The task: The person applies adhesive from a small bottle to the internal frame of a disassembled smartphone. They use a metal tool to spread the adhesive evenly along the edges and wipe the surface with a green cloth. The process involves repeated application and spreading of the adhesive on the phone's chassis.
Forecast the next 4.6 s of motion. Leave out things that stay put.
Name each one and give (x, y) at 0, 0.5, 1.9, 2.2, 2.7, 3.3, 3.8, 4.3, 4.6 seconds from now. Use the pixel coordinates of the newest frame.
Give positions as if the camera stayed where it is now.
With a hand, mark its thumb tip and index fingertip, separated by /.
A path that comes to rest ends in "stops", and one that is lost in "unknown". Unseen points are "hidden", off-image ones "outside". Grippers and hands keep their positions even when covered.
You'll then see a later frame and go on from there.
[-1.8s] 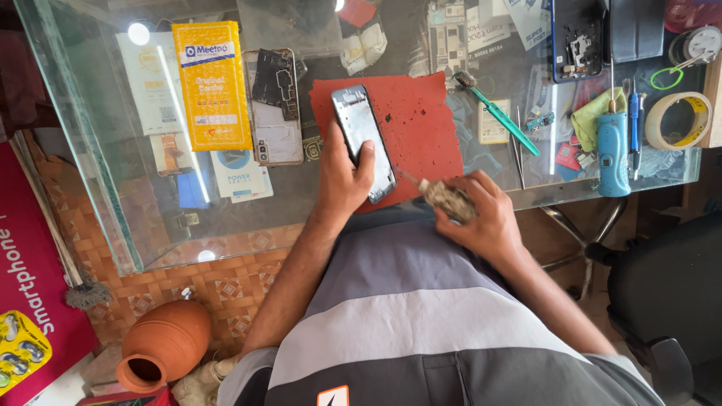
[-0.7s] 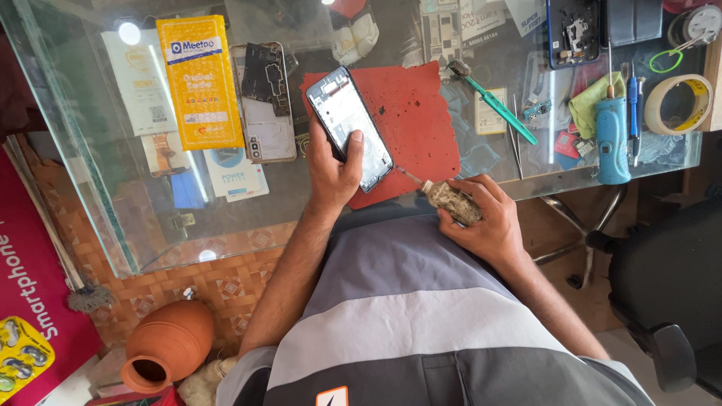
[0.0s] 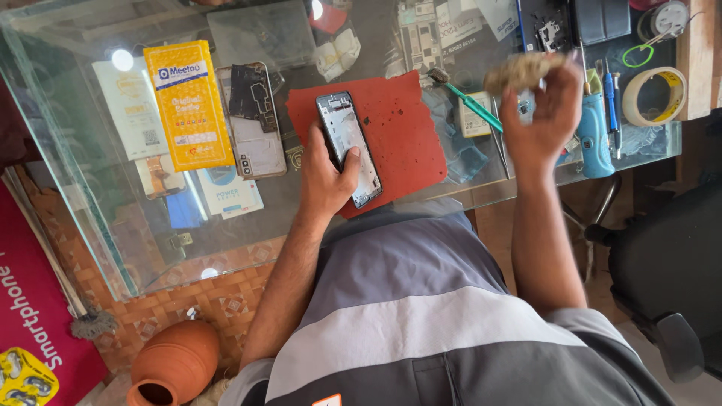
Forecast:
small grimy adhesive bottle: (522, 72) (506, 50) stops
metal tweezers: (498, 141) (498, 141) (382, 105) (381, 106) (371, 109) (399, 116) (434, 202) (439, 202) (442, 200)
left hand: (353, 148)/(335, 119) (356, 140)/(328, 88) (355, 144)/(329, 91) (354, 144)/(331, 92) (355, 142)/(331, 91) (355, 142)/(324, 92) stops
right hand: (506, 92)/(541, 65) (494, 125)/(506, 113) (384, 115)/(368, 94) (381, 115)/(366, 95) (383, 115)/(368, 104) (416, 150)/(395, 127) (420, 199)/(422, 176) (424, 197)/(428, 168) (427, 194)/(431, 177)

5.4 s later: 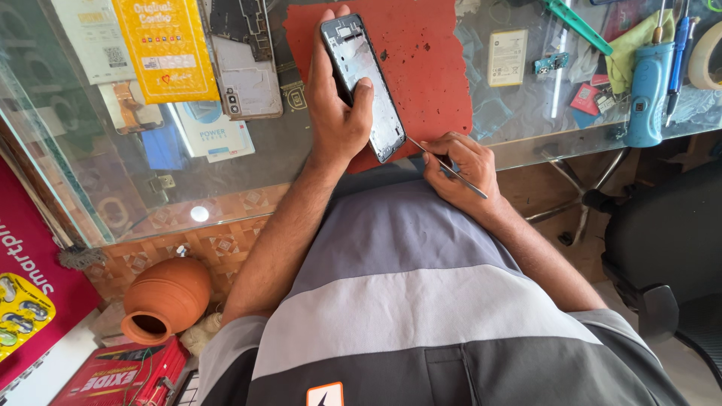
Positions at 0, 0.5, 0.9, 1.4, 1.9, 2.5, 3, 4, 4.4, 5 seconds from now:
metal tweezers: (447, 168) (447, 168) (440, 171) (431, 171) (425, 158) (423, 158) (419, 148) (406, 119) (427, 115) (419, 120)
right hand: (427, 154)/(429, 149) (426, 154)/(429, 149) (419, 156)/(422, 148) (414, 149)/(417, 145) (410, 138)/(415, 136) (406, 137)/(411, 138) (401, 128)/(406, 124) (391, 108)/(396, 100) (403, 95)/(411, 92) (399, 101)/(408, 97)

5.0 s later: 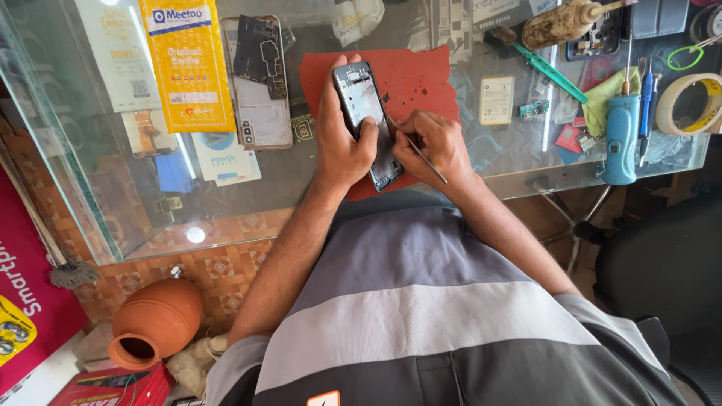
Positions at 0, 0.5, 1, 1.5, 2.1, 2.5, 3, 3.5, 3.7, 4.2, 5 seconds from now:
metal tweezers: (417, 151) (415, 155) (413, 149) (411, 141) (407, 133) (400, 117) (401, 111) (407, 119) (403, 110) (406, 106) (437, 203)
right hand: (400, 134)/(408, 130) (396, 135)/(404, 133) (395, 130)/(404, 128) (392, 125)/(401, 122) (385, 111)/(397, 106) (381, 107)/(393, 102) (379, 94)/(390, 89) (383, 95)/(392, 91) (379, 87)/(390, 84) (380, 91)/(391, 87) (415, 183)/(425, 182)

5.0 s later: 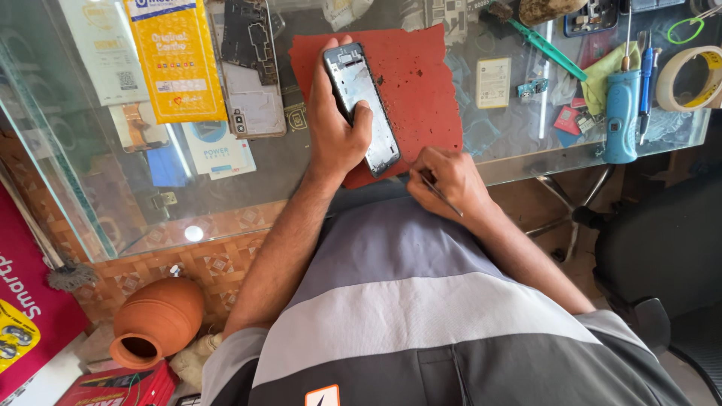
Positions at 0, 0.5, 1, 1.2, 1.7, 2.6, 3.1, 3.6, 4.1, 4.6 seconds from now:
disassembled smartphone frame: (361, 108) (347, 113) (360, 166) (361, 172) (361, 172) (360, 171) (351, 155) (352, 102) (351, 97) (355, 88)
metal tweezers: (435, 191) (448, 179) (445, 173) (442, 175) (437, 178) (432, 168) (438, 165) (436, 165) (431, 165) (426, 164)
left hand: (357, 104)/(330, 43) (356, 111)/(304, 76) (392, 193)/(346, 120) (398, 194)/(344, 131) (397, 192)/(344, 146) (396, 192)/(344, 143) (384, 181)/(328, 111) (361, 102)/(319, 54) (357, 98)/(322, 44) (355, 59)/(326, 15)
right hand: (412, 171)/(422, 170) (425, 160)/(432, 160) (422, 156)/(431, 155) (420, 159)/(430, 158) (415, 162)/(427, 160) (413, 153)/(425, 154) (414, 146)/(423, 147) (413, 148)/(422, 150) (409, 148)/(417, 148) (404, 143)/(413, 141)

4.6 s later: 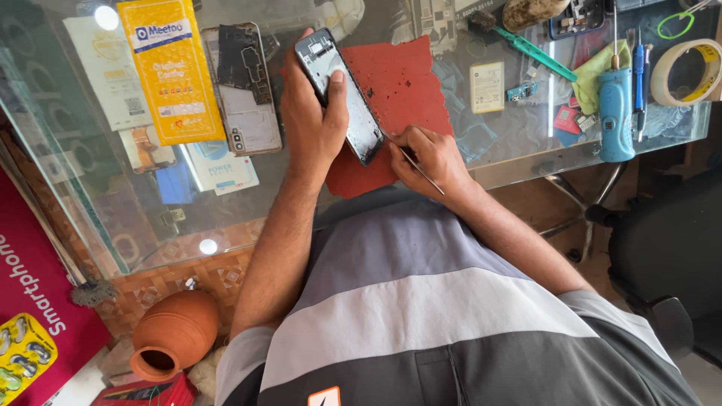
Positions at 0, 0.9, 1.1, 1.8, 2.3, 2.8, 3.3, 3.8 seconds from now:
disassembled smartphone frame: (340, 97) (349, 128) stops
metal tweezers: (415, 166) (413, 164) (407, 162) (388, 105) (387, 109) (389, 105) (383, 107) (397, 136)
left hand: (338, 70)/(306, 30) (344, 103)/(331, 67) stops
right hand: (392, 147)/(401, 145) (386, 146)/(394, 143) (382, 143)/(389, 139) (360, 85)/(368, 83) (362, 87)/(373, 89) (363, 82)/(374, 84) (360, 90)/(370, 88) (374, 124)/(385, 121)

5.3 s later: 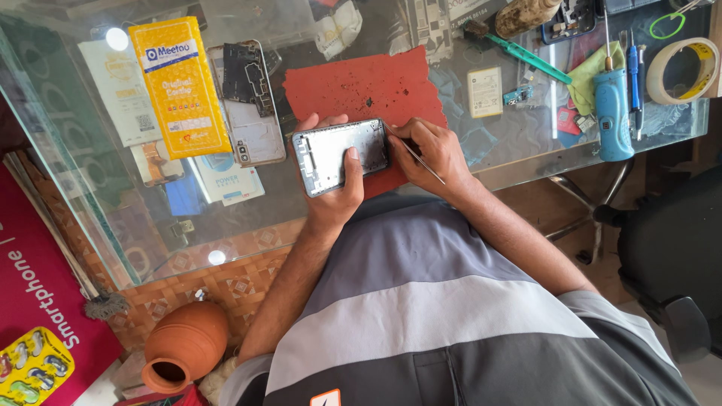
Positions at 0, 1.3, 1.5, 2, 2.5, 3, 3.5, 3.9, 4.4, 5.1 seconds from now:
left hand: (352, 150)/(316, 118) (346, 158)/(315, 134) stops
right hand: (391, 140)/(399, 136) (392, 144)/(405, 146) (392, 146)/(405, 149) (395, 144)/(407, 146) (393, 143)/(403, 145) (392, 140)/(403, 142) (385, 138)/(396, 136) stops

